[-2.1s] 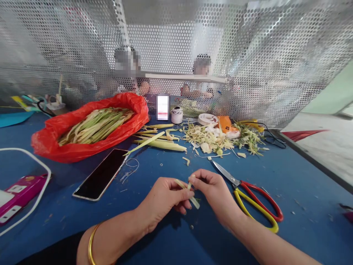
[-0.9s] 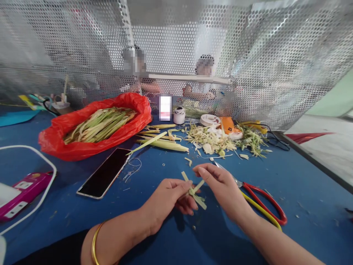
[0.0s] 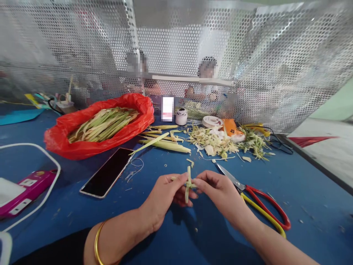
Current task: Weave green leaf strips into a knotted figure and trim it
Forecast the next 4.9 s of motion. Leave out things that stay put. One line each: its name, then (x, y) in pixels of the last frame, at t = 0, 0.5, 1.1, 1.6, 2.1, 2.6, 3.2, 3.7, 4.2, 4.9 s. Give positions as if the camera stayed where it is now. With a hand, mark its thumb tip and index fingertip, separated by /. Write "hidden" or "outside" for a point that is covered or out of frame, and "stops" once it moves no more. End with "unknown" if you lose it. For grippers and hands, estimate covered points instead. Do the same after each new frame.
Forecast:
knotted green leaf figure: (189, 185) (189, 186) (188, 178) (188, 177) (193, 194) (199, 206) (192, 189) (191, 186) (190, 180) (188, 184)
left hand: (193, 174)/(195, 186) (196, 181)/(194, 188) (197, 180)/(194, 176) (193, 180)/(189, 175) (199, 194)/(197, 199) (202, 203)/(197, 216) (198, 183)/(195, 192) (194, 178)/(191, 185) (192, 178)/(189, 178) (197, 179)/(193, 191)
right hand: (195, 177)/(197, 188) (197, 177)/(202, 190) (191, 187)/(194, 200) (196, 180)/(199, 191) (193, 182)/(193, 188) (195, 185)/(198, 193) (195, 178)/(199, 188) (199, 170)/(196, 179) (191, 182)/(191, 192) (197, 176)/(195, 185)

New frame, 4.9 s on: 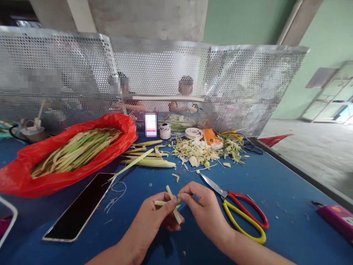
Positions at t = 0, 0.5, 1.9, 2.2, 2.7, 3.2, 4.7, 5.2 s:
knotted green leaf figure: (173, 203) (171, 195) (174, 202) (178, 216) stops
pale tapered leaf strip: hidden hidden hidden hidden (219, 156) (176, 170) (196, 192) (196, 193)
left hand: (180, 196)/(178, 210) (172, 189)/(176, 194) (173, 209)/(181, 197) (175, 208)/(179, 196) (168, 191)/(172, 185) (187, 184)/(187, 188) (197, 197)/(196, 205) (195, 197)/(195, 207)
right hand: (181, 193)/(180, 203) (176, 193)/(178, 204) (210, 147)/(211, 148) (205, 144)/(208, 142) (217, 151)/(217, 152) (189, 193)/(185, 196) (198, 181)/(201, 186) (198, 183)/(203, 188)

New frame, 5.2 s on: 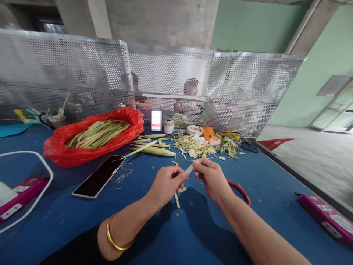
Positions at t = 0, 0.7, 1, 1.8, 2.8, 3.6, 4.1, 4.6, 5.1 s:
pale tapered leaf strip: (189, 170) (188, 165) (179, 156) (179, 144) (185, 148) (171, 158) (173, 163) (175, 159) (176, 166)
red and yellow handled scissors: (235, 189) (235, 189) (221, 187) (224, 172) (209, 159) (213, 171) stops
left hand: (188, 172)/(188, 181) (184, 171)/(185, 178) (177, 161)/(179, 167) (180, 146)/(179, 152) (187, 149)/(185, 155) (175, 149)/(172, 156) (177, 158)/(173, 168) (179, 164)/(183, 167) (180, 163)/(178, 172)
right hand: (192, 161)/(196, 167) (201, 154)/(200, 160) (225, 188)/(220, 178) (216, 176)/(211, 168) (200, 160)/(200, 161) (183, 167)/(184, 166) (179, 168)/(182, 180) (181, 166)/(183, 180) (177, 170)/(182, 178)

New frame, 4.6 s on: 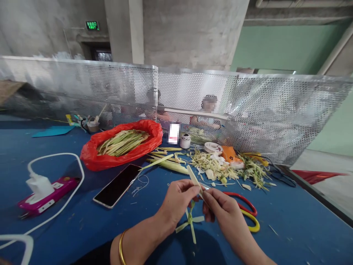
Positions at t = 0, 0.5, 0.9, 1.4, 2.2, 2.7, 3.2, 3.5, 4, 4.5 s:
pale tapered leaf strip: (195, 180) (195, 189) (194, 183) (194, 178) (195, 175) (195, 176) (199, 176) (204, 176) (201, 177) (195, 178)
left hand: (199, 187)/(203, 191) (199, 186)/(197, 196) (200, 183)/(199, 187) (204, 189)/(202, 195) (205, 190)/(201, 197) (204, 192)/(202, 195) (206, 192)/(202, 194) (209, 199)/(203, 198) (206, 197)/(204, 196) (203, 195)/(201, 195)
right hand: (201, 190)/(202, 207) (197, 194)/(201, 204) (198, 195)/(199, 192) (201, 191)/(204, 190) (207, 199)/(201, 201) (205, 195)/(207, 201) (204, 195)/(208, 200) (205, 197)/(210, 202) (204, 194)/(209, 203) (208, 197)/(204, 200)

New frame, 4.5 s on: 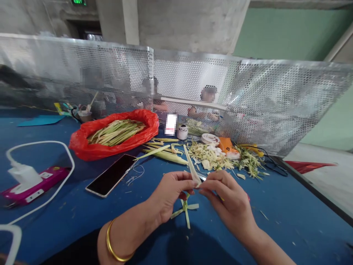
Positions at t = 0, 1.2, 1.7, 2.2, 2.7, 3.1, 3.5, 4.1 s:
pale tapered leaf strip: (192, 168) (199, 170) (202, 168) (196, 167) (198, 165) (199, 167) (202, 167) (194, 163)
left hand: (200, 184)/(197, 185) (204, 188)/(203, 186) (208, 186)/(202, 184) (201, 184)/(200, 182) (202, 185)/(200, 182) (202, 185)/(201, 182) (207, 188)/(203, 183) (202, 182)/(199, 179)
right hand: (205, 186)/(201, 189) (204, 186)/(208, 183) (203, 184)/(208, 182) (210, 183)/(201, 188) (205, 182)/(204, 188) (204, 183)/(207, 180) (206, 183)/(209, 177) (207, 184)/(200, 186)

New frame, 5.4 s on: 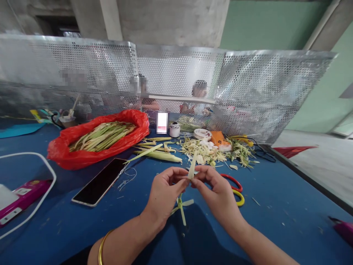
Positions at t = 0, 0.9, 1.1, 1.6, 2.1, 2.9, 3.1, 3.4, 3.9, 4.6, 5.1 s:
pale tapered leaf strip: (192, 166) (186, 165) (186, 163) (193, 166) (188, 165) (190, 165) (192, 167) (188, 165) (187, 166) (191, 170) (187, 169)
left hand: (193, 178)/(188, 175) (193, 178)/(190, 178) (192, 177)/(190, 181) (192, 179)/(190, 181) (191, 179)/(190, 180) (192, 178)/(191, 182) (194, 181)/(192, 182) (191, 178)/(190, 181) (194, 179)/(191, 182) (192, 183)/(193, 181) (193, 179)/(192, 177)
right hand: (194, 179)/(193, 175) (196, 180)/(192, 185) (195, 180)/(193, 186) (193, 181)/(196, 182) (193, 181)/(195, 183) (195, 179)/(198, 177) (196, 178)/(199, 176) (196, 179)/(195, 184) (197, 179)/(194, 186) (196, 180)/(197, 176) (197, 179)/(198, 180)

